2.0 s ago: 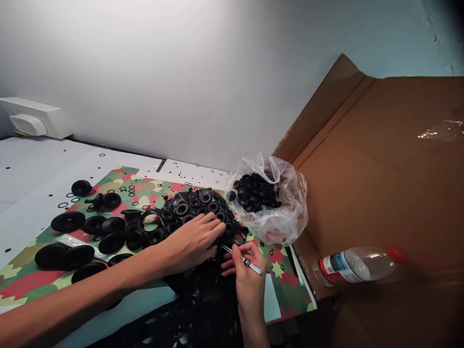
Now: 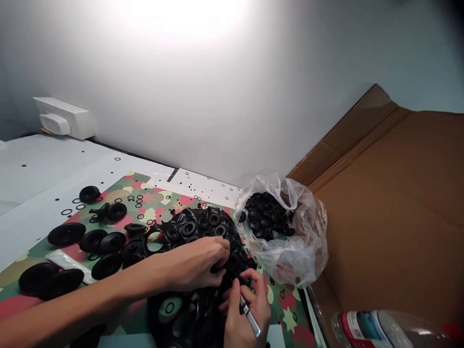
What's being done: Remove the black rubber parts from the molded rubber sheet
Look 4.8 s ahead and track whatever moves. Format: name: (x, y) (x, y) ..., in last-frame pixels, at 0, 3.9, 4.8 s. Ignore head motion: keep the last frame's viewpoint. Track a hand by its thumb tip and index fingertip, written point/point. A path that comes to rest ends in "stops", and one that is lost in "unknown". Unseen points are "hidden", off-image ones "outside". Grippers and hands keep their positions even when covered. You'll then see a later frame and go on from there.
metal tweezers: (247, 311) (266, 302) (265, 301)
black molded rubber sheet: (199, 276) (202, 292) (201, 290)
left hand: (217, 270)/(211, 273) (239, 265)/(244, 256) (236, 270)/(248, 263)
right hand: (238, 274)/(238, 279) (252, 273)/(256, 283) (258, 270)/(254, 281)

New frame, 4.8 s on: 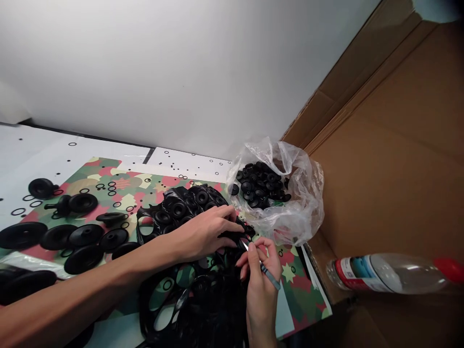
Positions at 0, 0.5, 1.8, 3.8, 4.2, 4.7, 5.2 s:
metal tweezers: (262, 266) (262, 267) (247, 272) (248, 267) (250, 266) (248, 266) (257, 272)
left hand: (232, 241)/(244, 233) (233, 241)/(239, 232) (227, 236)/(234, 242) (224, 238)/(218, 239) (213, 212)/(198, 223) (206, 197)/(177, 201) unknown
right hand: (252, 239)/(251, 249) (252, 241)/(251, 245) (239, 243)/(238, 250) (240, 242)/(241, 252) (244, 239)/(245, 250) (241, 242)/(244, 257) (250, 247)/(250, 267)

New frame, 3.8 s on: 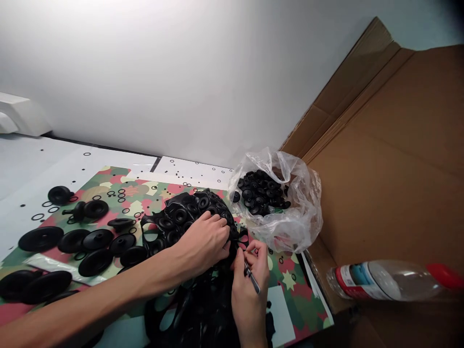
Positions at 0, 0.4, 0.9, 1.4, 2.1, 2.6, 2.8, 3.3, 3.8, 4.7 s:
metal tweezers: (249, 273) (251, 272) (249, 272) (258, 278) (272, 268) (271, 268) (271, 269) (268, 269) (265, 274) (265, 274)
black molded rubber sheet: (196, 266) (200, 268) (200, 268) (204, 279) (210, 282) (205, 268) (203, 269) stops
left hand: (226, 244)/(220, 245) (216, 218)/(202, 229) (210, 204)/(182, 208) unknown
right hand: (241, 248)/(242, 258) (245, 245)/(246, 256) (243, 249)/(245, 263) (251, 253)/(251, 273) (266, 244)/(262, 256) unknown

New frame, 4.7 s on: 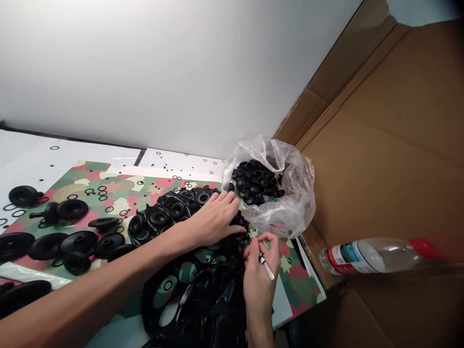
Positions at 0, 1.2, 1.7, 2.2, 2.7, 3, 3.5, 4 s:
metal tweezers: (263, 262) (265, 264) (263, 263) (264, 262) (262, 262) (264, 264) (267, 260) (247, 265)
left hand: (245, 228)/(238, 219) (240, 202)/(222, 203) (249, 233)/(236, 232) (254, 223)/(235, 226) (250, 224)/(235, 226) (247, 222)/(233, 224) (245, 208)/(228, 217) (248, 211)/(228, 222)
right hand: (256, 236)/(256, 244) (261, 238)/(260, 251) (261, 237)/(259, 249) (259, 236)/(256, 248) (257, 237)/(254, 241) (260, 237)/(257, 242) (266, 238)/(263, 245) (239, 242)/(239, 247)

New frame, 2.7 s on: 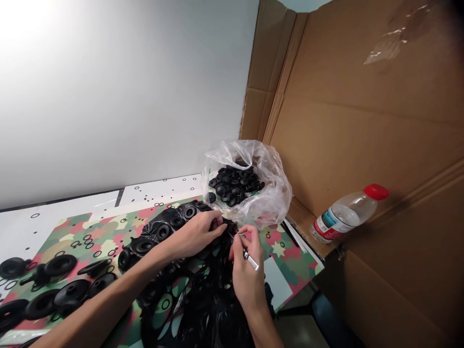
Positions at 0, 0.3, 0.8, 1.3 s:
metal tweezers: (246, 254) (249, 255) (253, 251) (233, 261)
left hand: (230, 223)/(218, 231) (228, 223)/(216, 229) (220, 211)/(209, 224) (223, 213)/(210, 229)
right hand: (237, 234)/(237, 238) (240, 232)/(240, 238) (247, 232)/(248, 239) (221, 243)/(222, 248)

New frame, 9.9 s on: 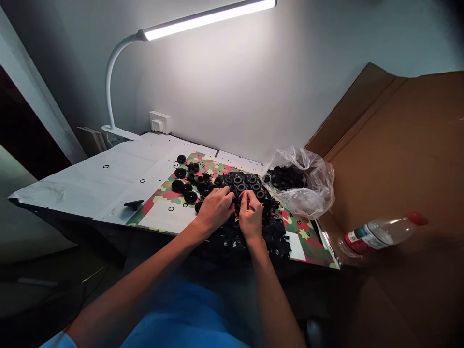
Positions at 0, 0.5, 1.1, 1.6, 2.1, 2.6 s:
metal tweezers: (248, 202) (248, 204) (251, 202) (257, 205) (247, 208) (257, 204)
round black rubber part: hidden hidden (224, 198) (215, 177) (208, 186) hidden
left hand: (236, 205)/(233, 198) (237, 205)/(233, 198) (235, 198)/(231, 191) (217, 172)/(214, 169) (223, 192)/(222, 186) (241, 205)/(240, 198)
right hand: (245, 193)/(238, 200) (247, 194)/(241, 197) (251, 193)/(243, 198) (257, 192)/(248, 201) (244, 193)/(246, 191) (255, 192)/(258, 191)

